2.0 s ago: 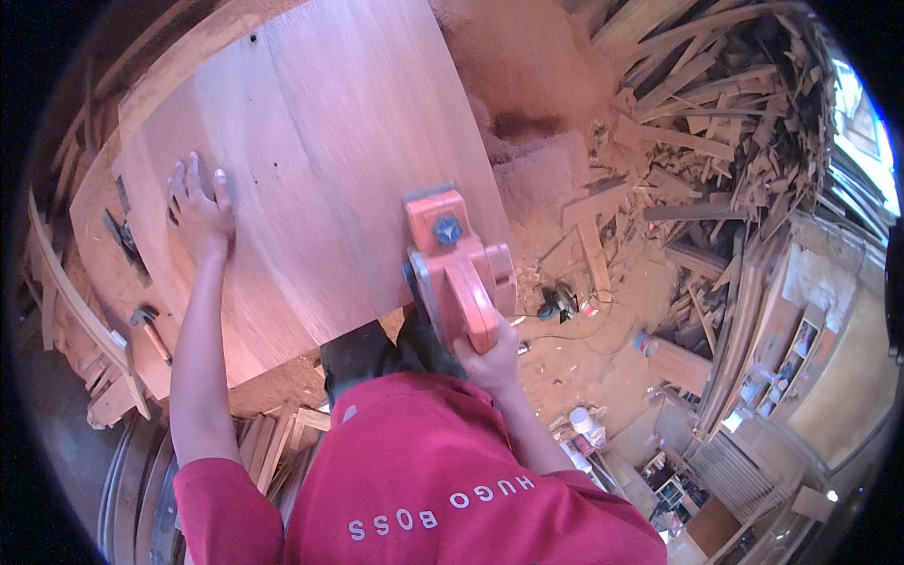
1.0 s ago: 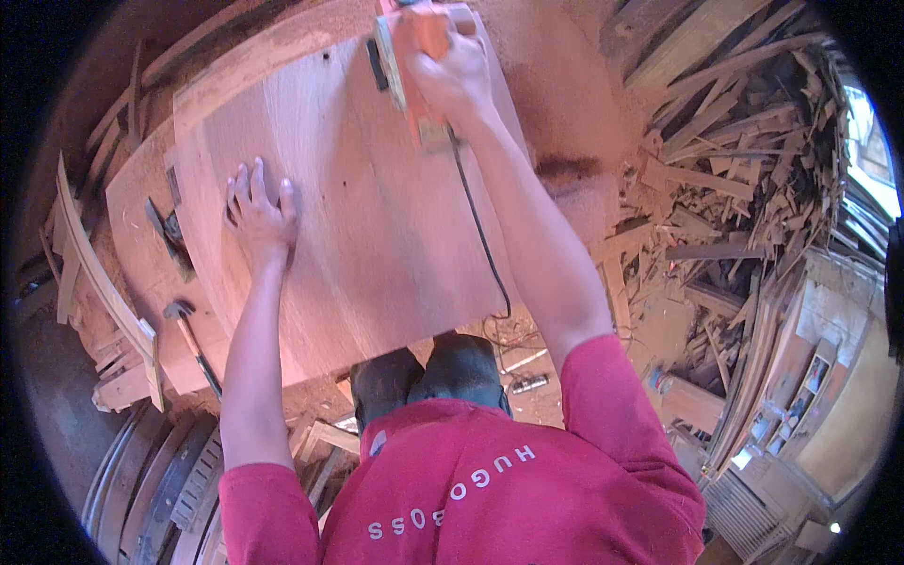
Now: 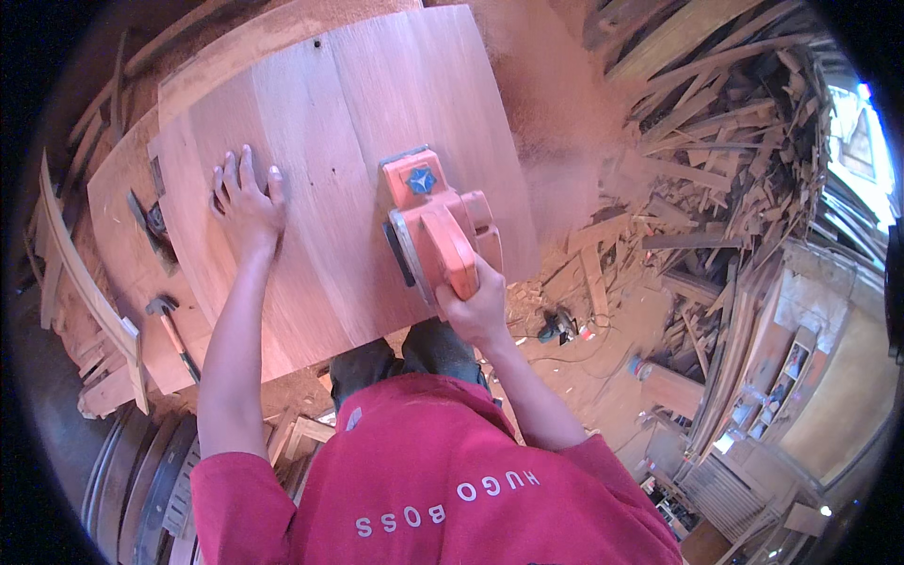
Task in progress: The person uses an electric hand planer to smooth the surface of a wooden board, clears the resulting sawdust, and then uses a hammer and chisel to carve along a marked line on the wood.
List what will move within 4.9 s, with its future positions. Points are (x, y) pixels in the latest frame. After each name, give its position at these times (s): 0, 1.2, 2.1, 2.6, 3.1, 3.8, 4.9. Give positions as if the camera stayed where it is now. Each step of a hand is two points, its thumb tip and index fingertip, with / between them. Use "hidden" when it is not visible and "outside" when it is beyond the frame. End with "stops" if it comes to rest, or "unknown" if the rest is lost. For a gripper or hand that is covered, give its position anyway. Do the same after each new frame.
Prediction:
orange electric hand planer: (438, 233) (438, 299) (381, 175) (336, 38) (471, 332) (412, 147) (490, 320)
right hand: (439, 278)/(447, 266) (443, 357)/(448, 337) (378, 205)/(387, 199) (327, 18)/(340, 30) (471, 386)/(478, 370) (407, 179)/(417, 175) (492, 376)/(499, 365)

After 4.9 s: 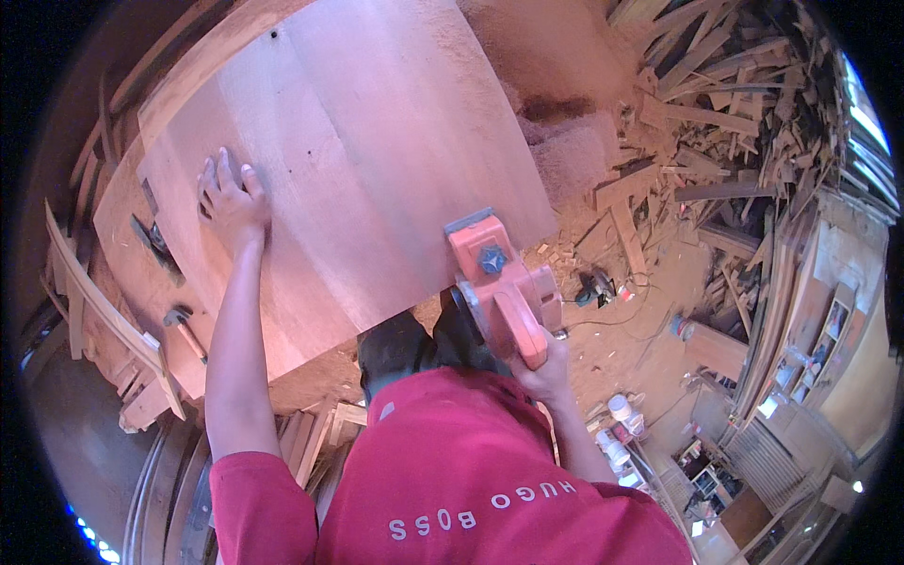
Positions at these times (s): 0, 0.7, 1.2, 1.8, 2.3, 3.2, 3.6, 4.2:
orange electric hand planer: (504, 291) (407, 76) outside (441, 340) (370, 242) (264, 76) (421, 343) (306, 209)
left hand: (247, 167)/(221, 149) (247, 173)/(223, 155) (250, 171)/(224, 153) (205, 187)/(188, 171) (204, 195)/(184, 185) stops
right hand: (511, 353)/(518, 341) (403, 100)/(417, 102) (334, 1)/(349, 3) (450, 397)/(456, 387) (374, 293)/(385, 280) (247, 70)/(267, 66) (428, 400)/(432, 384) (308, 247)/(322, 235)

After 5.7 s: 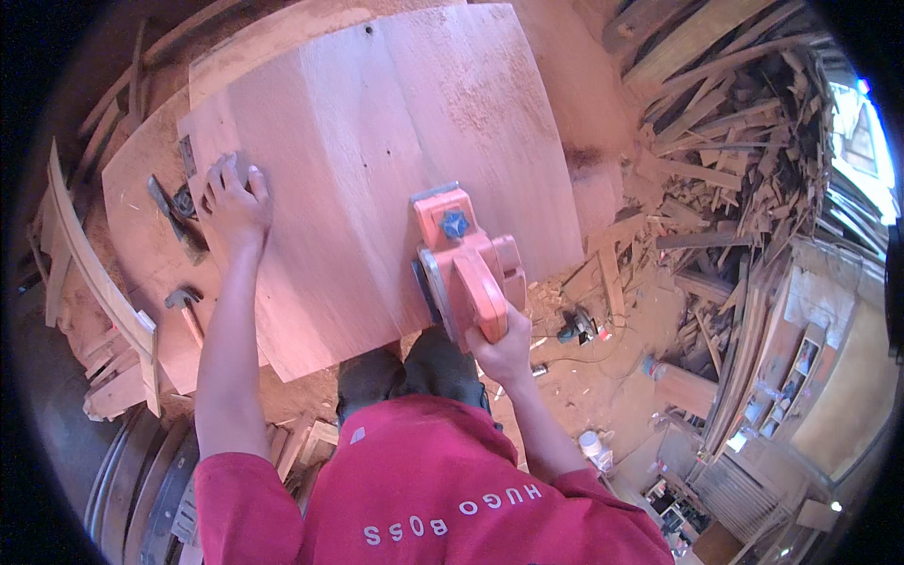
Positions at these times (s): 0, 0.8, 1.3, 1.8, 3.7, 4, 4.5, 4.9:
orange electric hand planer: (468, 268) (370, 29) (436, 289) (429, 289) (380, 270) (337, 180) (293, 53) (412, 343)
left hand: (251, 168)/(228, 153) (253, 171)/(232, 155) (256, 167)/(234, 151) (257, 165)/(235, 149) (213, 174)/(196, 162) stops
right hand: (468, 324)/(475, 310) (361, 22)/(375, 24) (436, 341)/(445, 318) (430, 344)/(437, 325) (379, 321)/(395, 310) (335, 216)/(351, 210) (281, 51)/(301, 50) (414, 392)/(423, 375)

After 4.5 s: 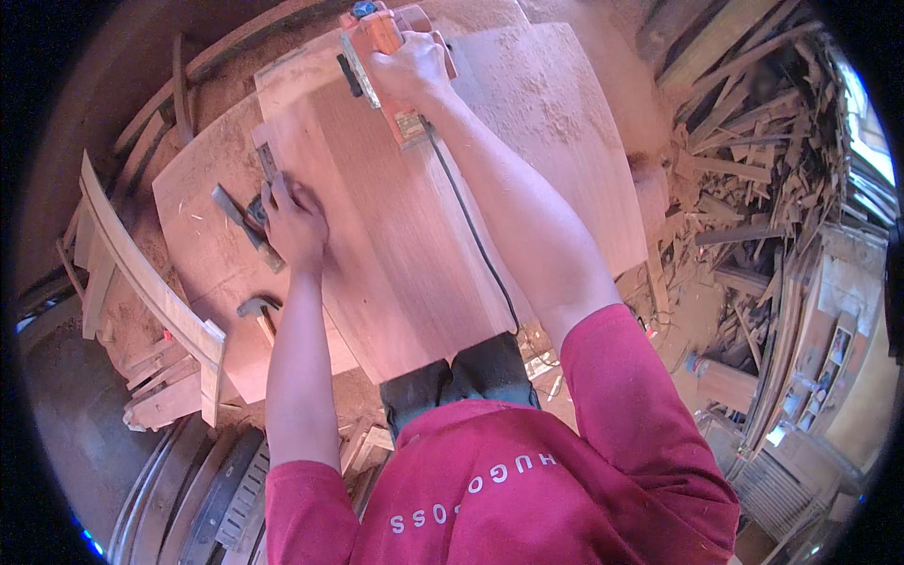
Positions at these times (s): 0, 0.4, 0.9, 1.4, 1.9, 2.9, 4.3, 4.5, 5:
orange electric hand planer: (384, 65) (509, 339) (490, 285) (432, 140) (395, 52) (492, 194) (606, 308) (573, 302) (550, 332)
left hand: (298, 184)/(278, 174) (295, 180)/(277, 170) (294, 184)/(274, 173) (296, 189)/(276, 178) (298, 190)/(278, 178) (294, 189)/(272, 178) (372, 264)/(357, 270) (382, 246)/(355, 244) (341, 217)/(326, 201)
right hand: (375, 63)/(390, 63) (512, 384)/(519, 368) (491, 337)/(498, 324) (429, 173)/(441, 170) (393, 58)/(403, 62) (494, 236)/(500, 226) (612, 356)/(615, 344) (583, 348)/(586, 336) (556, 377)/(561, 367)

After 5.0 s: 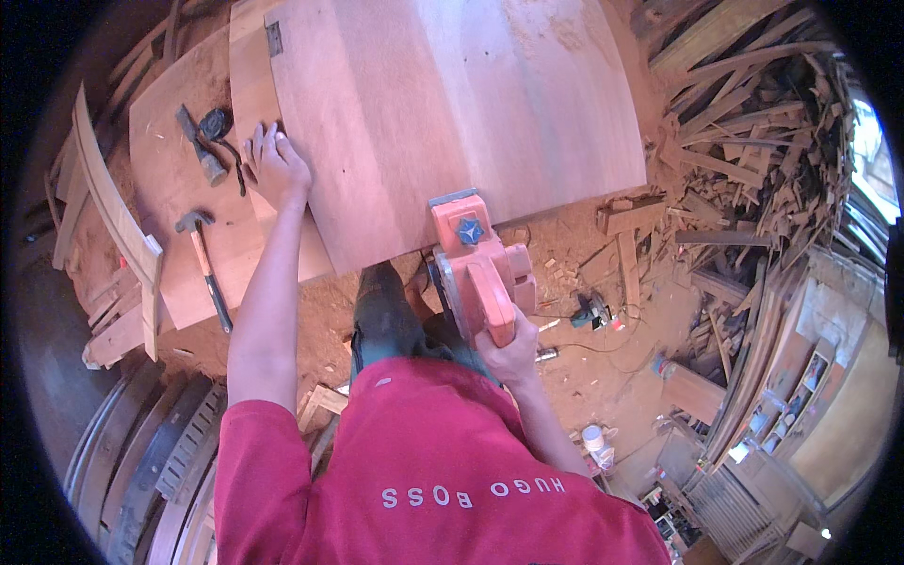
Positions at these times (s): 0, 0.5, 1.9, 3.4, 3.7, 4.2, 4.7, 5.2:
orange electric hand planer: (477, 271) (438, 135) (482, 232) (464, 265) (447, 230) (397, 61) outside (431, 225)
left hand: (280, 135)/(272, 122) (281, 144)/(275, 131) (279, 142)/(273, 130) (281, 142)/(276, 130) (281, 142)/(275, 130) (284, 149)/(281, 138) (287, 151)/(283, 137) (254, 166)/(245, 151)
right hand: (479, 325)/(488, 315) (431, 169)/(444, 163) (483, 289)/(490, 273) (458, 321)/(469, 308) (441, 289)/(455, 283) (391, 91)/(403, 90) outside (431, 278)/(439, 258)

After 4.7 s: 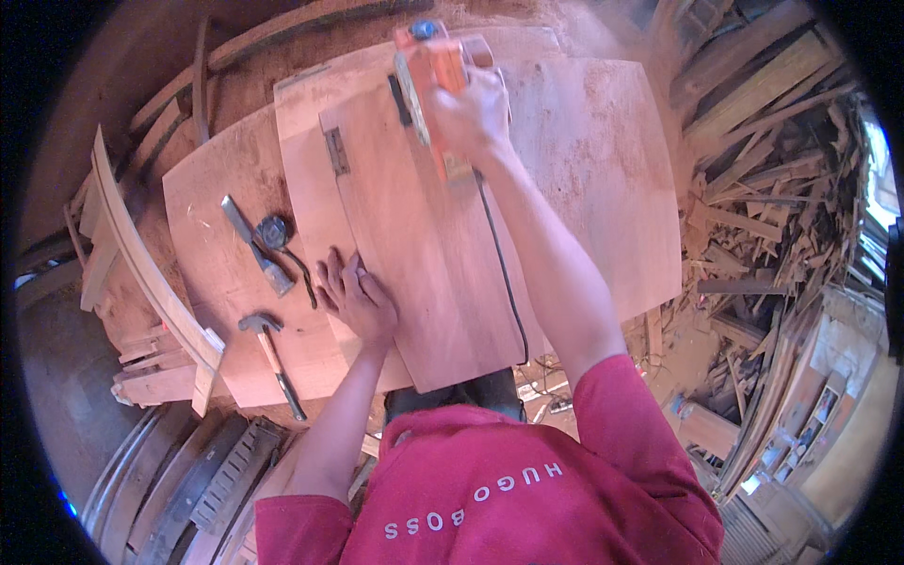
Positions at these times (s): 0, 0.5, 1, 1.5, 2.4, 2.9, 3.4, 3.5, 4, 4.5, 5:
orange electric hand planer: (439, 90) (508, 364) (495, 343) (439, 167) (492, 402) (449, 290) (393, 115) (388, 93) (445, 370) (441, 397) (392, 287)
left hand: (361, 273)/(353, 253) (324, 279)/(311, 261) (322, 278)/(302, 260) (324, 287)/(307, 266) (323, 276)/(307, 256) (328, 282)/(311, 262) (333, 290)/(314, 269) (333, 291)/(314, 269) (293, 308)/(276, 290) (300, 301)/(280, 284) (303, 305)/(283, 288)
right hand: (431, 83)/(441, 89) (507, 405)/(513, 388) (490, 385)/(497, 376) (432, 184)/(441, 185) (491, 446)/(495, 430) (440, 329)/(451, 319) (384, 114)/(397, 119) (375, 87)/(393, 95) (451, 414)/(456, 398) (444, 443)/(450, 433) (390, 315)/(401, 308)

